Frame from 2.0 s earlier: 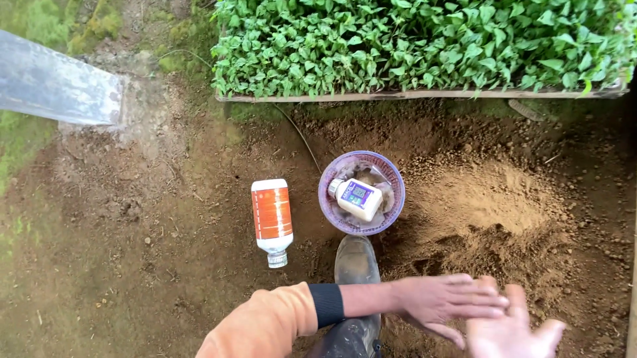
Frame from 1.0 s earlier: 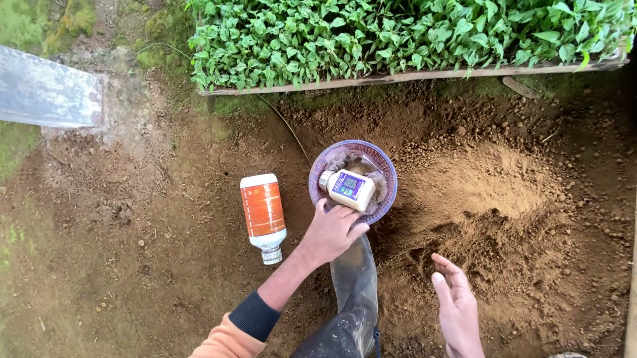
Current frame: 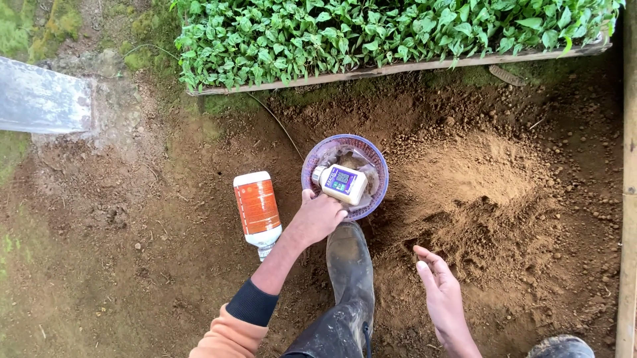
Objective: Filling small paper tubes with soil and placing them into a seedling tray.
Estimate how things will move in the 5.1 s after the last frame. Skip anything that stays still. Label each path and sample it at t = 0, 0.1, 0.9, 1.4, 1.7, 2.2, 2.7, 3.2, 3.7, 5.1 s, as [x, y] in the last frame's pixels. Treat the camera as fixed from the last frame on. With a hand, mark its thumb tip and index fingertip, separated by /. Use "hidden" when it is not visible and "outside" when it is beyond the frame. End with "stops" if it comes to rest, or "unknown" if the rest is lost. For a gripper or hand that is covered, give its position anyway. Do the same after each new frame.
small translucent seedling tube: hidden hidden [336, 207] [415, 248] [449, 260] [458, 253] [450, 246] [437, 250] [439, 235] [440, 237]
left hand: [342, 210]/[342, 219] [340, 210]/[342, 218] [329, 206]/[336, 195] [404, 229]/[418, 213] [448, 263]/[460, 222] [449, 254]/[456, 221] [446, 255]/[443, 202] [430, 242]/[422, 192] [450, 290]/[453, 247] [438, 282]/[428, 258]
right hand: [420, 267]/[417, 249] [420, 265]/[416, 248] [340, 211]/[343, 203] [431, 249]/[426, 243] [457, 261]/[457, 251] [470, 258]/[462, 253] [447, 260]/[463, 233] [444, 271]/[454, 247] [422, 233]/[476, 218] [435, 262]/[468, 227]

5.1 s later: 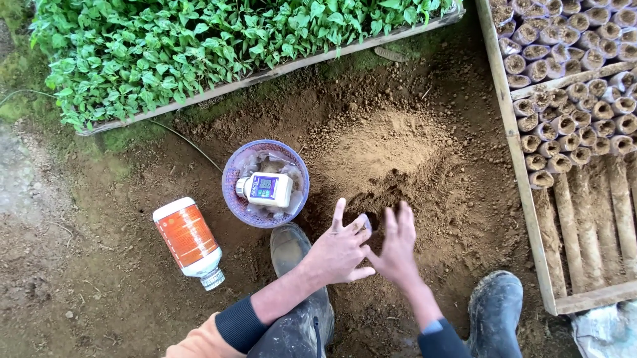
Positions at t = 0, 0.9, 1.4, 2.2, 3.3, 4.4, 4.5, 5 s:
left hand: [370, 267]/[358, 247] [365, 257]/[349, 246] [369, 262]/[353, 245] [368, 261]/[354, 242] [365, 260]/[352, 243] [365, 258]/[353, 243] [365, 259]/[349, 246] [355, 252]/[350, 241]
right hand: [370, 247]/[386, 208] [384, 249]/[380, 217] [380, 220]/[384, 206] [362, 238]/[381, 209] [363, 237]/[376, 207] [369, 227]/[371, 204] [373, 221]/[375, 205] [370, 249]/[361, 218]

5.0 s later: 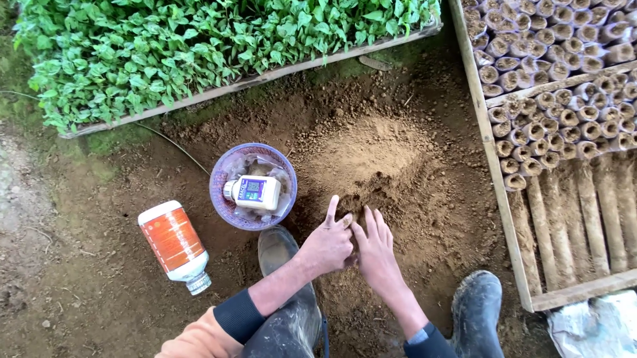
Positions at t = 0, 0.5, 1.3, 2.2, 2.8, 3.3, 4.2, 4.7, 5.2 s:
small translucent seedling tube: [347, 226] [350, 223] [351, 225] [347, 226] [350, 225] [358, 217] [357, 222] [372, 226] [345, 233]
left hand: [350, 253]/[345, 242] [356, 255]/[344, 238] [355, 256]/[344, 246] [353, 255]/[342, 243] [350, 257]/[350, 246] [362, 253]/[350, 239] [345, 249]/[352, 243] [350, 222]/[362, 228] [350, 216]/[358, 230]
right hand: [364, 250]/[355, 220] [355, 228]/[363, 210] [356, 241]/[378, 213] [373, 242]/[356, 223] [368, 242]/[368, 220] [364, 238]/[381, 205] [364, 238]/[359, 220] [377, 241]/[374, 229] [346, 251]/[352, 233]

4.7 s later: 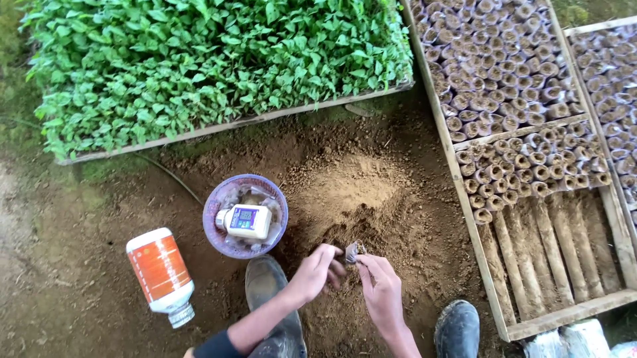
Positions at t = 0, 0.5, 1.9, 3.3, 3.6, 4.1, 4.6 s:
small translucent seedling tube: [352, 254] [328, 261] [331, 258] [331, 260] [331, 260] [327, 261] [333, 264]
right hand: [357, 268]/[354, 256] [329, 278]/[335, 261] [332, 276]/[339, 253] [331, 282]/[332, 250] [327, 286]/[327, 254] [327, 278]/[328, 250] [332, 279]/[329, 253]

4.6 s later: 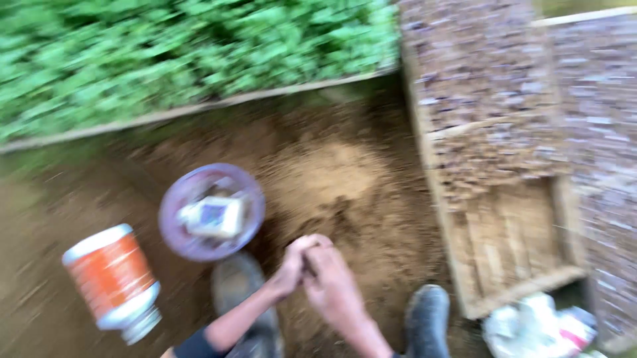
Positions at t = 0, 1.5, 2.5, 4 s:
small translucent seedling tube: [310, 261] [483, 207] hidden hidden
left hand: [310, 239]/[331, 247] [336, 281]/[335, 272] [335, 271]/[338, 267] [194, 255]/[195, 245]
right hand: [309, 277]/[306, 250] [476, 214]/[487, 202] [461, 227]/[470, 216] [318, 254]/[342, 235]

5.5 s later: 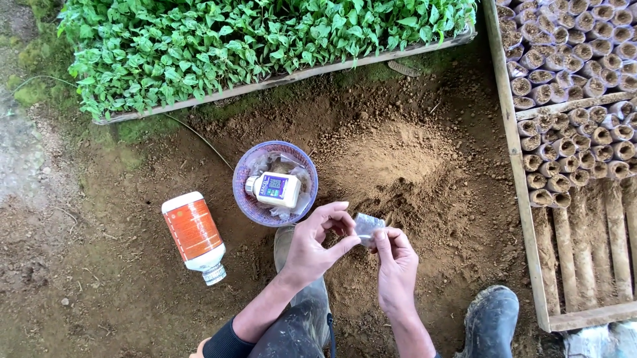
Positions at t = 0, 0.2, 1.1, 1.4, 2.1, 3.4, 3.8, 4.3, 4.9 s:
small translucent seedling tube: [367, 228] [363, 228] [359, 231] [353, 239] [377, 231] [375, 233] [375, 232] [370, 232] [369, 234]
left hand: [356, 243]/[348, 203] [353, 239]/[341, 194] [334, 248]/[350, 209] [358, 286]/[363, 242] [390, 279]/[389, 248] [379, 267]/[364, 253] [381, 268]/[367, 250] [375, 263]/[362, 246] [376, 268]/[363, 250]
right hand: [376, 237]/[371, 236] [373, 236]/[368, 233] [380, 235]/[386, 222] [357, 234]/[387, 206] [398, 260]/[403, 215] [387, 255]/[402, 220] [382, 232]/[389, 214] [389, 251]/[386, 220] [383, 237]/[388, 217]

